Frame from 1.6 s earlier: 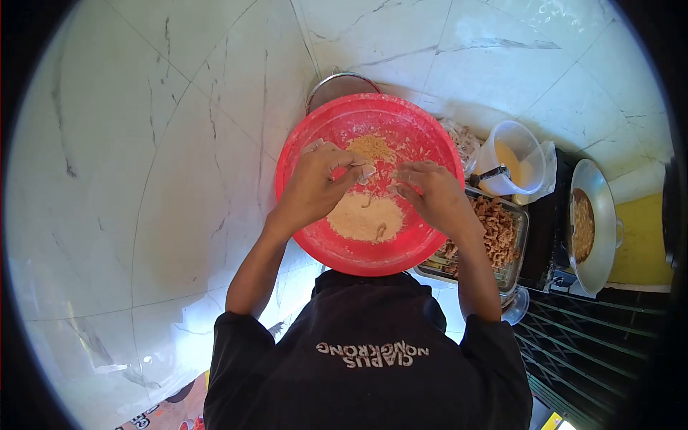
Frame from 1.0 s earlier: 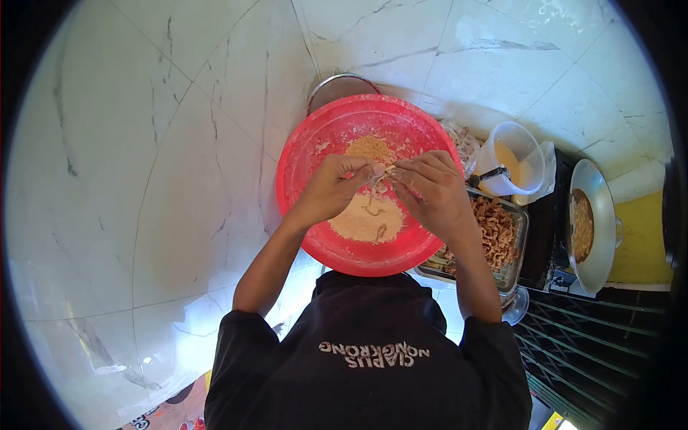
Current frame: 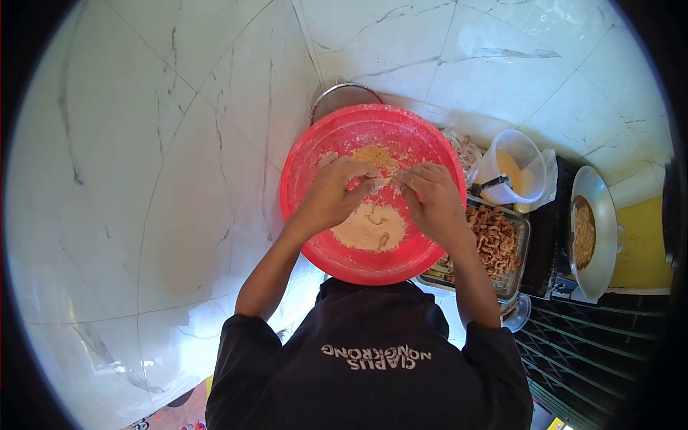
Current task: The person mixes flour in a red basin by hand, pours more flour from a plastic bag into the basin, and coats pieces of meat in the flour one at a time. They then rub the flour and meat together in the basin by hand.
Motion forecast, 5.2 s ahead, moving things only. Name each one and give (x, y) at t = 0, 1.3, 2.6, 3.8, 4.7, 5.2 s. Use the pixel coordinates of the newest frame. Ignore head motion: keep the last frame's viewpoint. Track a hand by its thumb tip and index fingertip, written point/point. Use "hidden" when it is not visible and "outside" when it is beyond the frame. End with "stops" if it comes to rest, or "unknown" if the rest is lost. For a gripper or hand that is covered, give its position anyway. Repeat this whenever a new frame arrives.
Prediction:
pale strip of raw meat: (387, 181) (393, 184) (381, 197) (388, 199) (377, 219) (377, 219)
left hand: (375, 184)/(374, 178) (380, 195)/(383, 181) (379, 194)/(377, 163) (381, 199)/(379, 196) (366, 229)/(366, 218) (329, 217)/(328, 207)
right hand: (404, 187)/(400, 178) (424, 179)/(420, 170) (398, 200)/(393, 185) (401, 201)/(398, 198) (410, 205)/(406, 195) (468, 132)/(465, 126)

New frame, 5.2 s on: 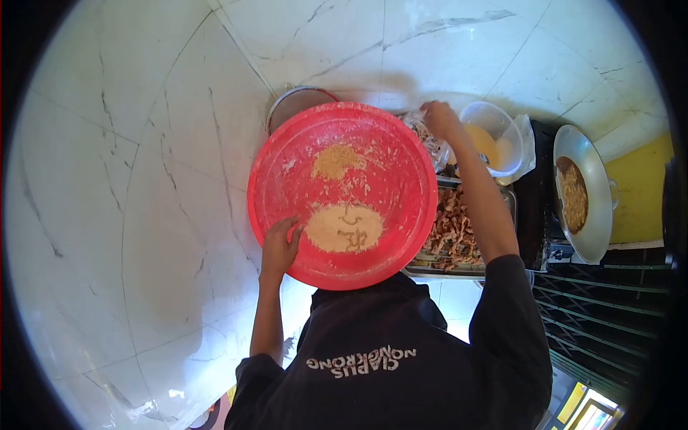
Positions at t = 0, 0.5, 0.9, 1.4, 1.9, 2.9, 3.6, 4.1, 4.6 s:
pale strip of raw meat: hidden hidden (428, 108) (387, 150) (353, 176) (336, 203) (353, 197) (354, 206) (344, 212)
left hand: (298, 228)/(295, 219) (294, 229)/(291, 222) (299, 226)/(295, 217) (359, 167)/(357, 147) (350, 180)/(347, 179) (329, 202)/(337, 204) (338, 204)/(339, 200) (347, 212)/(346, 209) (339, 216)/(339, 211)
right hand: (429, 114)/(425, 108) (424, 129)/(425, 127) (440, 96)/(441, 94) (391, 143)/(380, 137) (375, 170)/(366, 162) (345, 210)/(339, 196) (372, 198)/(369, 184) (366, 210)/(362, 200) (369, 197)/(368, 192)

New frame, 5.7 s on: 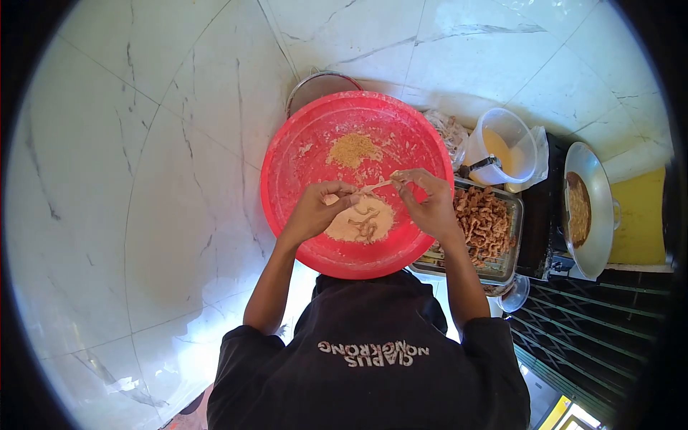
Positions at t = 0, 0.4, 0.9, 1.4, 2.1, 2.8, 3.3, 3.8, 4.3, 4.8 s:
pale strip of raw meat: (375, 186) (363, 194) (360, 202) (364, 198) (363, 195) (365, 194) (364, 200) (369, 213) stops
left hand: (356, 197)/(356, 196) (358, 197)/(360, 194) (359, 202)/(359, 201) (360, 198)/(363, 204) (358, 198)/(364, 197) (360, 199)/(356, 200) (353, 195)/(355, 193) (343, 220)/(336, 205) (325, 219)/(320, 209) (339, 215)/(336, 204)
right hand: (397, 191)/(396, 177) (373, 204)/(369, 193) (394, 180)/(394, 171) (371, 208)/(367, 193) (372, 205)/(368, 190) (376, 196)/(372, 192) (372, 209)/(372, 206) (450, 110)/(446, 104) (442, 128)/(441, 129) (468, 96)/(469, 92)

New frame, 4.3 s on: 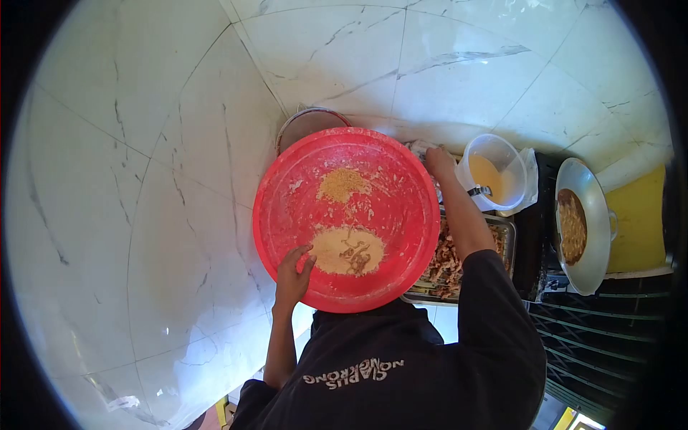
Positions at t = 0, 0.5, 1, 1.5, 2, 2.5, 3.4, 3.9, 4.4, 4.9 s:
pale strip of raw meat: hidden (445, 130) (438, 162) (370, 219) (359, 226) (344, 239) (352, 230) (348, 238) (349, 243) (357, 245)
left hand: (313, 258)/(309, 247) (326, 253)/(324, 242) (339, 245)/(337, 232) (363, 229)/(368, 221) (350, 233)/(353, 228) (343, 240)/(342, 239) (339, 235)/(347, 234) (342, 236)/(348, 240) (348, 244)/(350, 248) (354, 250)/(352, 251)
right hand: (430, 158)/(429, 159) (452, 127)/(454, 122) (442, 156)/(442, 153) (385, 214)/(381, 202) (368, 237)/(365, 226) (374, 218)/(376, 210) (368, 231)/(366, 222) (354, 246)/(350, 236) (360, 247)/(358, 242) (361, 241)/(362, 239)

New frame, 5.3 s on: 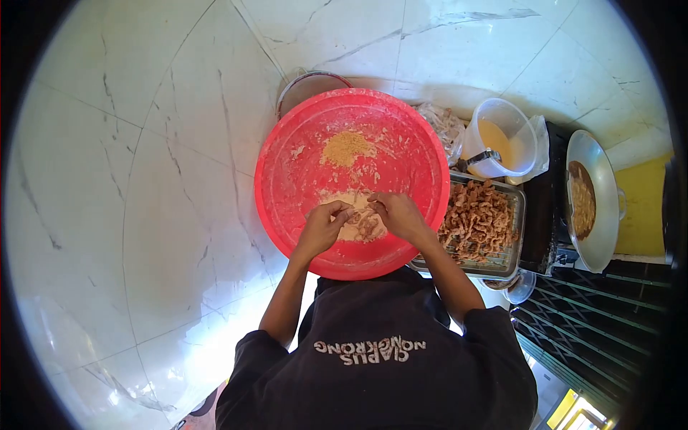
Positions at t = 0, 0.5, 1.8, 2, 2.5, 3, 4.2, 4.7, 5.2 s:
long pale strip of raw meat: hidden hidden hidden hidden hidden hidden (448, 113) (418, 115) (386, 150)
left hand: (350, 210)/(349, 215) (346, 210)/(346, 213) (314, 211)/(310, 202) (305, 212)/(303, 206) (309, 212)/(307, 208) (310, 214)/(308, 209) (313, 212)/(312, 207) (358, 182)/(352, 158) (377, 169)/(379, 163)
right hand: (376, 205)/(372, 201) (362, 212)/(356, 209) (440, 108)/(439, 102) (438, 128)/(437, 125) (445, 105)/(447, 102) (440, 127)/(440, 125) (454, 102)/(459, 98) (436, 110)/(430, 106) (418, 142)/(407, 138)

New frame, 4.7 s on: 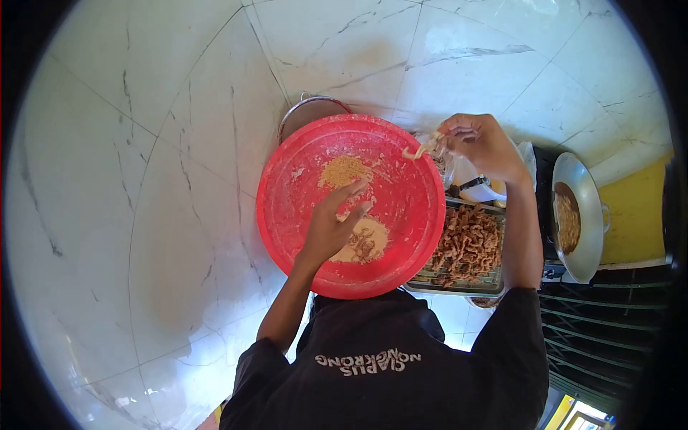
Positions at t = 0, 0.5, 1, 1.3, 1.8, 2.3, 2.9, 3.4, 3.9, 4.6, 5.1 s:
long pale strip of raw meat: (427, 146) (398, 178) (382, 179) (380, 173) (370, 159) (376, 167) (372, 184) (371, 189) (349, 199) (374, 204) (370, 198)
left hand: (367, 206)/(361, 183) (390, 195)/(390, 190) (381, 191)/(381, 188) (380, 186)/(380, 177) (342, 165)/(345, 161) (377, 173)/(378, 157) (366, 192)/(363, 187) (361, 203)/(360, 196) (344, 203)/(343, 203) (367, 223)/(365, 218) (363, 210)/(363, 203)
right hand: (443, 143)/(438, 138) (427, 171)/(417, 167) (449, 146)/(449, 133) (399, 183)/(391, 169) (401, 170)/(397, 161) (389, 173)/(380, 161) (393, 195)/(387, 184) (386, 191)/(388, 183) (383, 215)/(377, 206) (388, 199)/(383, 188) (383, 217)/(376, 198)

